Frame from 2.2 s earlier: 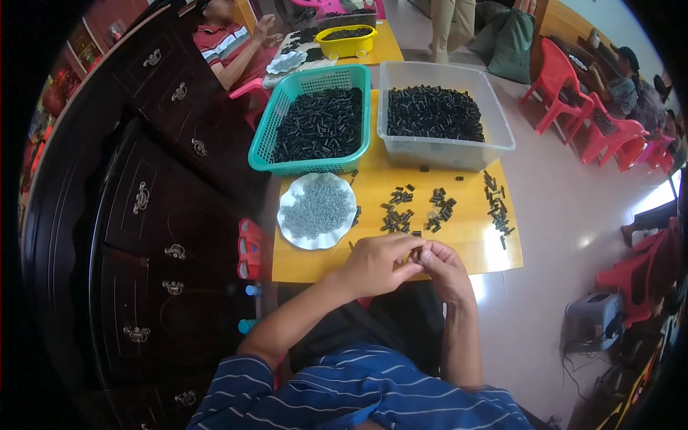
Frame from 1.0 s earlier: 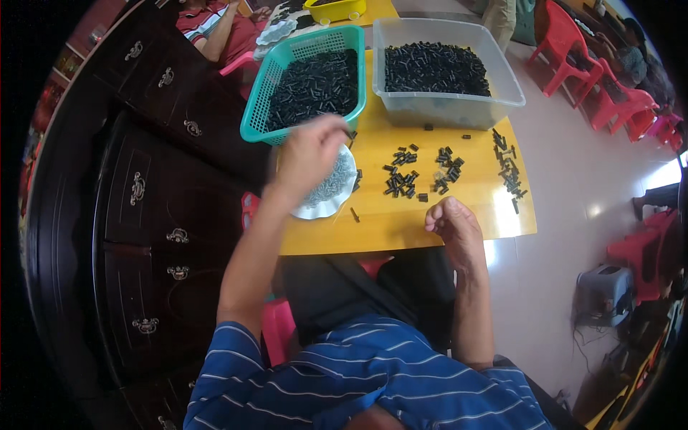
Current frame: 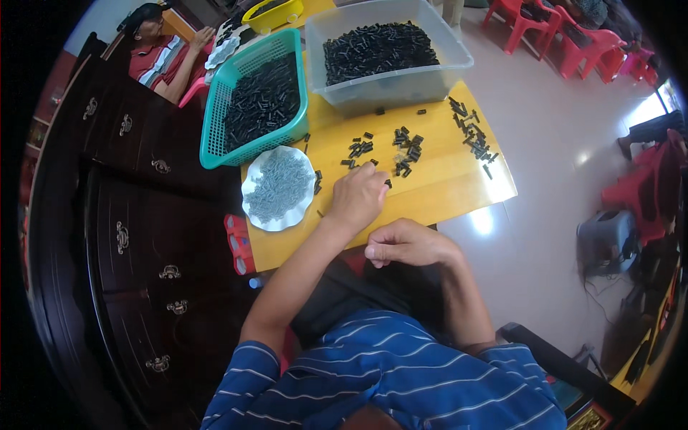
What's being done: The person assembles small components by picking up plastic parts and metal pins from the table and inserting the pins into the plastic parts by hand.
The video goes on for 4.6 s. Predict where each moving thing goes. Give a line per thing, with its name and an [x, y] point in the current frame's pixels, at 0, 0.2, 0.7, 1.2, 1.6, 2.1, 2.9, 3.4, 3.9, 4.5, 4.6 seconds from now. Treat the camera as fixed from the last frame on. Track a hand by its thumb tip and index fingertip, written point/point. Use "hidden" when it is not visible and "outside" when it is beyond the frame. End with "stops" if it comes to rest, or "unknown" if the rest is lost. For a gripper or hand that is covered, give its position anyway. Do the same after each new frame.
small black plastic part: hidden hidden hidden [413, 174] [426, 171] [424, 170] [391, 184] [415, 175] [438, 167] [430, 170] [423, 172]
left hand: [385, 186]/[383, 178] [384, 185]/[380, 178] [381, 182]/[377, 175] [379, 161]/[383, 152] [392, 161]/[394, 157] [389, 160]/[387, 157] [382, 180]/[382, 177] [393, 184]/[394, 171] [398, 176]/[389, 171] [385, 175]/[383, 177] [379, 174]/[381, 177]
right hand: [367, 251]/[377, 262] [367, 246]/[379, 259] [392, 190]/[391, 193] [417, 171]/[417, 170] [431, 167]/[430, 165] [431, 166]/[430, 165] [401, 180]/[398, 178] [424, 178]/[417, 173] [447, 163]/[443, 161] [440, 165]/[436, 163] [433, 167]/[430, 165]

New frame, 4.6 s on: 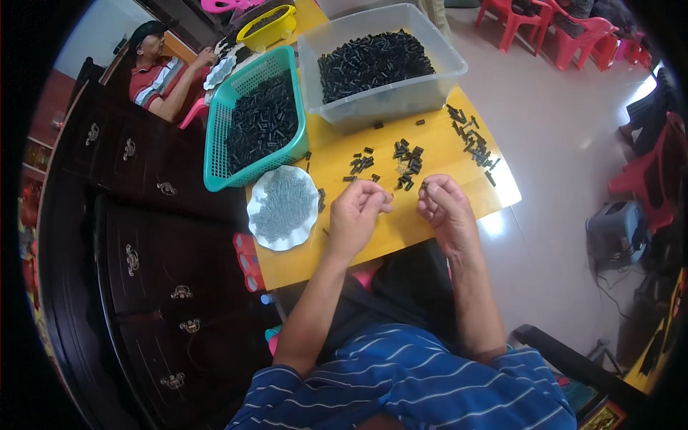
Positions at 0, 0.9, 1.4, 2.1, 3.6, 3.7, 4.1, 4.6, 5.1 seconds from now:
small black plastic part: [425, 185] [398, 205] [397, 208] [392, 209] [392, 216] [390, 215] hidden hidden hidden
left hand: [381, 190]/[383, 192] [388, 206]/[387, 201] [386, 211]/[388, 203] [385, 209]/[393, 192] [394, 221]/[394, 205] [391, 223]/[391, 208] [281, 168]/[277, 152] [368, 203]/[367, 193] [385, 181]/[386, 176]
right hand: [434, 180]/[431, 178] [405, 203]/[401, 198] [404, 205]/[400, 202] [400, 206]/[398, 205] [401, 202]/[387, 211] [398, 205]/[385, 215] [385, 221]/[393, 243] [380, 230]/[392, 248] [380, 229]/[390, 246]

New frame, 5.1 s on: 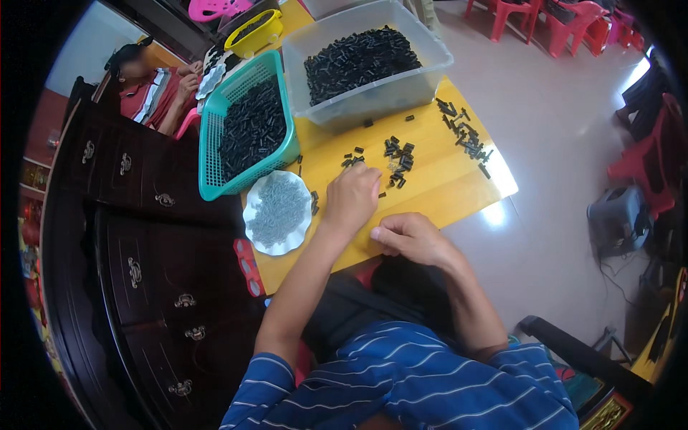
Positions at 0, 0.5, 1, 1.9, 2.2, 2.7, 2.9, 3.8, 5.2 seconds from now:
left hand: [377, 179]/[377, 174] [388, 169]/[387, 165] [388, 167]/[388, 163] [380, 175]/[377, 172] [385, 201]/[384, 194] [379, 211]/[376, 208] [375, 213]/[375, 214] [360, 216]/[364, 221] [398, 230]/[396, 228]
right hand: [373, 229]/[385, 245] [372, 229]/[381, 244] [373, 230]/[380, 242] [392, 196]/[391, 208] [397, 193]/[391, 204] [389, 204]/[390, 215] [385, 209]/[388, 218] [407, 189]/[407, 192] [420, 179]/[420, 181]

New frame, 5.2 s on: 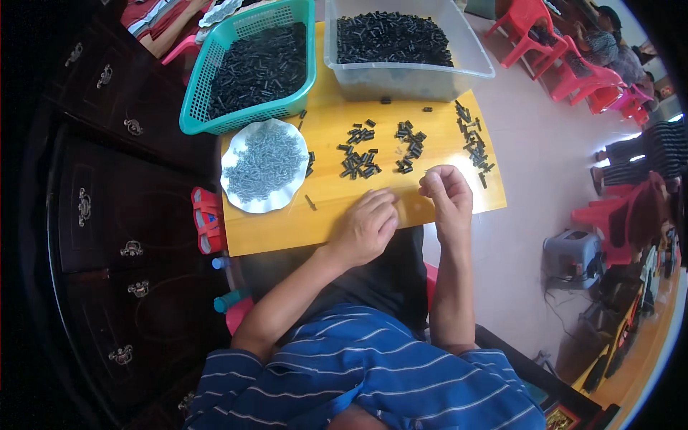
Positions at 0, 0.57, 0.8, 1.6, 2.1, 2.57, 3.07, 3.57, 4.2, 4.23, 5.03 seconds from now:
small black plastic part: [403, 169] [403, 169] [403, 169] [400, 165] [402, 179] [394, 185] [433, 167] [438, 165] [413, 175] [412, 175] [399, 188]
left hand: [393, 214]/[391, 211] [394, 214]/[390, 213] [394, 214]/[391, 212] [394, 214]/[390, 210] [380, 183]/[379, 180] [383, 179]/[385, 171] [390, 168]/[395, 158] [392, 166]/[391, 161] [383, 168]/[386, 160] [382, 168]/[385, 159] [388, 181]/[395, 172]
right hand: [430, 170]/[428, 172] [425, 167]/[428, 165] [427, 165]/[428, 160] [408, 170]/[410, 161] [408, 179]/[404, 166] [397, 186]/[396, 177] [433, 169]/[431, 160] [438, 167]/[435, 159] [416, 178]/[411, 170] [415, 179]/[409, 171] [400, 184]/[397, 181]

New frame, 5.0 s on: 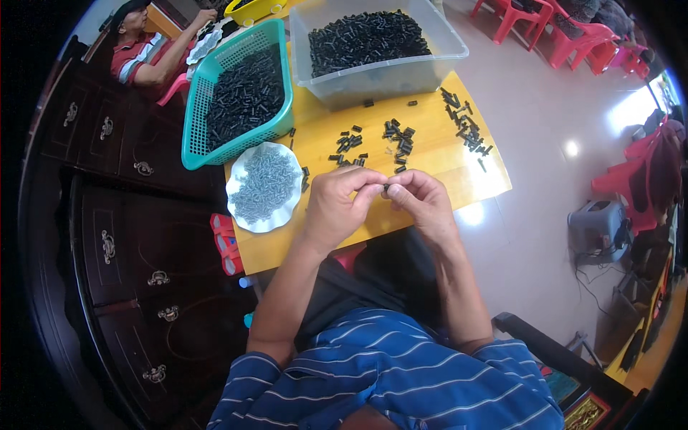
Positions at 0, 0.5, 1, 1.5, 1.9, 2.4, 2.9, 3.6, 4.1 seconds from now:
small black plastic part: [401, 170] [401, 170] [401, 170] [401, 170] [401, 170] [401, 170] [404, 176] [444, 161] [453, 159]
left hand: [377, 184]/[382, 174] [379, 191]/[389, 155] [383, 191]/[387, 171] [389, 204]/[394, 177] [293, 168]/[301, 155] [386, 184]/[387, 173] [399, 179]/[396, 174] [404, 167]/[404, 159] [409, 161]/[403, 158]
right hand: [391, 185]/[388, 182] [390, 184]/[383, 179] [396, 179]/[379, 185] [390, 188]/[378, 195] [390, 183]/[381, 195] [454, 156]/[442, 158] [450, 155]/[439, 156] [456, 151]/[446, 153] [464, 151]/[454, 151]

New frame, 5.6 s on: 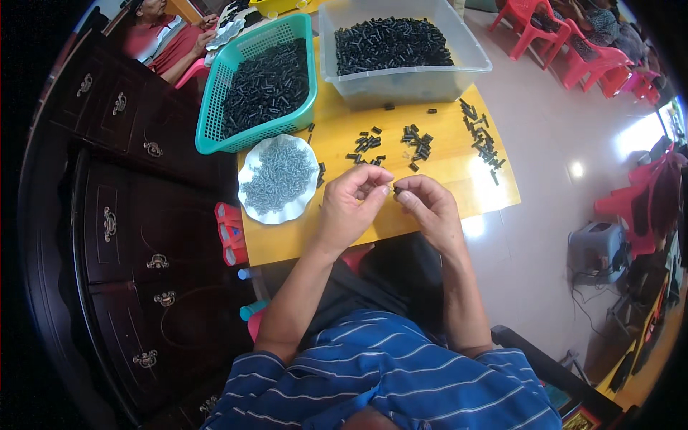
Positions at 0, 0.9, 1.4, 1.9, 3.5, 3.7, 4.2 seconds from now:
small black plastic part: [398, 190] [410, 184] [413, 181] [415, 179] [396, 197] stops
left hand: [385, 187]/[388, 178] [353, 170]/[354, 158] [351, 181]/[350, 175] [346, 180]/[348, 174] [386, 191]/[389, 186] stops

